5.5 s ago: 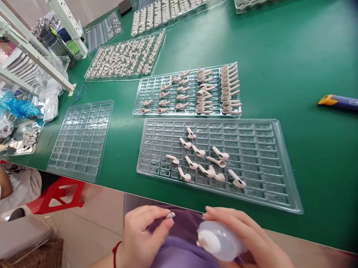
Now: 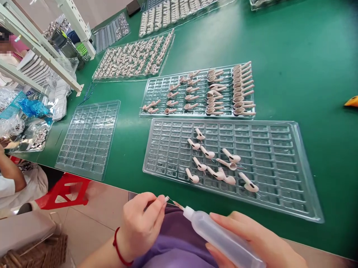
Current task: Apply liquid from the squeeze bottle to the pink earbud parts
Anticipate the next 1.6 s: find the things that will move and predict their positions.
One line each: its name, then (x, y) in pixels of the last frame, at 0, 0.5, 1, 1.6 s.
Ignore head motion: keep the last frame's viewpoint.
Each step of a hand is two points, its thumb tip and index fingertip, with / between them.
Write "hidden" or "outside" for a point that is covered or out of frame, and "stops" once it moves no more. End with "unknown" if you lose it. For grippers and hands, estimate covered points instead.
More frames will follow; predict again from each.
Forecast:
pink earbud shell: (166, 199) (167, 199) (174, 216) (177, 214)
left hand: (159, 203)/(166, 198) (159, 202)/(166, 199) (174, 219)/(176, 217) (183, 212)/(182, 220)

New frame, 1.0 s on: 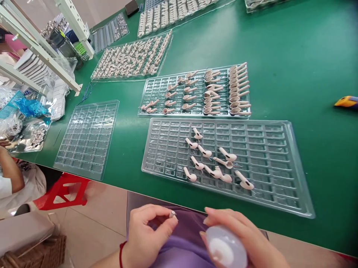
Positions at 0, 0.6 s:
left hand: (172, 217)/(175, 216) (182, 210)/(180, 218)

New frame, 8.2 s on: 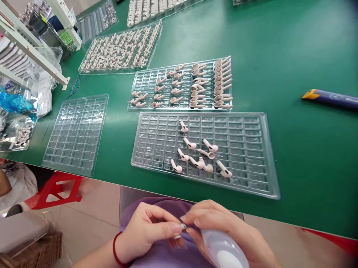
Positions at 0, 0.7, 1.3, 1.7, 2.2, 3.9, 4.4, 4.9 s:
translucent squeeze bottle: (225, 251) (237, 252) (186, 228) (184, 228) (190, 232) hidden hidden (254, 208)
pink earbud shell: (182, 226) (177, 220) (167, 204) (167, 204) (168, 207) (132, 86) (135, 84) (135, 84)
pink earbud shell: (183, 127) (183, 127) (183, 127) (183, 127) (183, 127) (183, 127) (184, 126) (165, 168)
left hand: (183, 227)/(185, 232) (182, 222)/(182, 225) (172, 200)/(174, 207) (171, 200)/(173, 206) (172, 206)/(172, 207) (129, 86)/(134, 88) (184, 131)/(181, 130) (163, 171)/(164, 166)
right hand: (196, 228)/(194, 228) (201, 225)/(202, 223) (188, 211)/(176, 210) (186, 211)/(175, 209) (184, 212)/(178, 213) unknown

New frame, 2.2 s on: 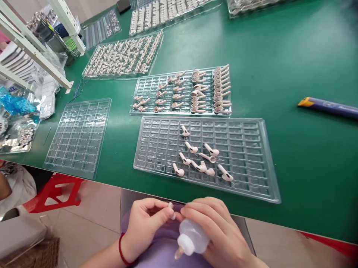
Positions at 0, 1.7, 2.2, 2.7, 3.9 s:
translucent squeeze bottle: (194, 236) hidden hidden (257, 213) (216, 227)
pink earbud shell: (172, 211) (136, 91) (139, 89) stops
pink earbud shell: (185, 131) (185, 131) (187, 130) (169, 171) (165, 190)
left hand: (175, 210)/(175, 211) (133, 90)/(137, 93) (187, 135)/(183, 134) (166, 174)/(168, 169) (155, 194)/(164, 191)

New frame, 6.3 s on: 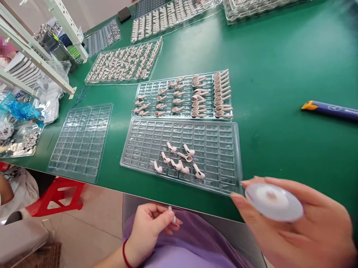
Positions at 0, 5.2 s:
pink earbud shell: (172, 214) (143, 92)
pink earbud shell: (172, 147) (161, 193)
left hand: (175, 210)/(175, 218) (155, 196)/(163, 194)

